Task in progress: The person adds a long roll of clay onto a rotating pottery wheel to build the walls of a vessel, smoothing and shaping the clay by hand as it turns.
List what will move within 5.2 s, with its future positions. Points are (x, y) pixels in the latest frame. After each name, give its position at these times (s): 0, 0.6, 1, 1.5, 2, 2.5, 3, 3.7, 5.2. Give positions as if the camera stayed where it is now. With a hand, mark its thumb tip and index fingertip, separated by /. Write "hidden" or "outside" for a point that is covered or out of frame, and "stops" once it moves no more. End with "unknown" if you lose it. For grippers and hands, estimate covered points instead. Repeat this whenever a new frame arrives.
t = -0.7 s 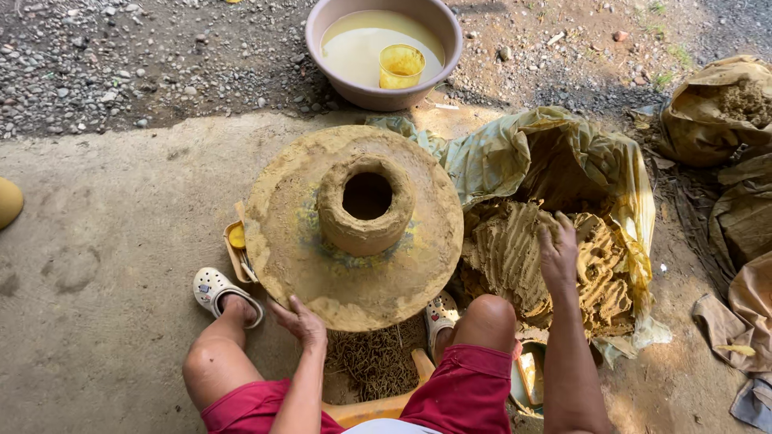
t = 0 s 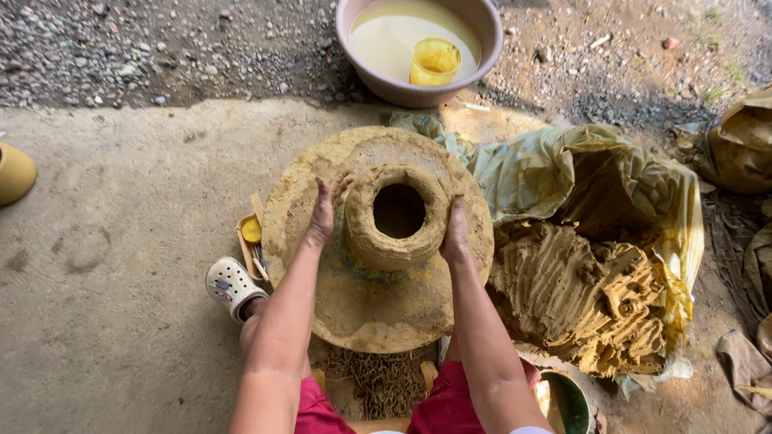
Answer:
round clay-covered pottery wheel: (378, 241) (378, 241) (378, 241) (378, 241) (378, 241) (378, 241) (378, 241) (350, 260) (362, 242)
hollow clay vessel: (396, 218) (397, 219) (388, 217) (385, 221) (385, 223) (349, 203) (349, 203) (349, 203) (378, 213)
left hand: (317, 181)/(341, 166) (334, 175)/(359, 168) (310, 188)/(330, 168) (343, 236)/(329, 220) (332, 198)/(341, 177) (318, 301)/(314, 288) (353, 324)/(351, 305) (241, 263)/(247, 258) (410, 385)/(409, 379)
right hand: (463, 198)/(446, 195) (458, 195)/(442, 193) (462, 190)/(443, 181) (450, 201)/(426, 196) (451, 203)/(476, 190) (553, 330)/(556, 326) (504, 382)/(500, 383) (590, 345)/(581, 329) (404, 198)/(418, 153)

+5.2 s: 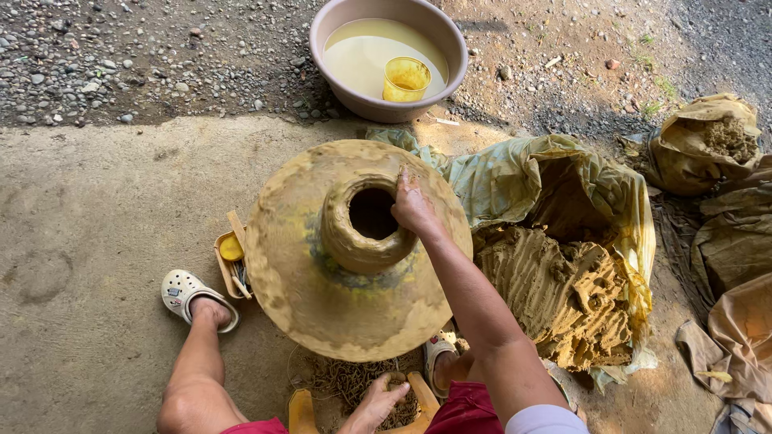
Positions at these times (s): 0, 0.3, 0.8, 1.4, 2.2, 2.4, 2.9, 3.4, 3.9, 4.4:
left hand: (407, 387)/(404, 382) (411, 399)/(406, 396) (260, 235)/(243, 236) (246, 246)/(228, 252) (415, 390)/(412, 380) (416, 389)/(414, 380) (417, 393)/(412, 382) (419, 396)/(412, 382) (365, 347)/(369, 350) (321, 316)/(277, 327)
right hand: (397, 208)/(409, 166) (395, 209)/(407, 167) (397, 207)/(412, 167) (401, 203)/(411, 166) (399, 195)/(403, 163) (400, 192)/(402, 163) (403, 194)/(406, 157) (401, 194)/(397, 152) stops

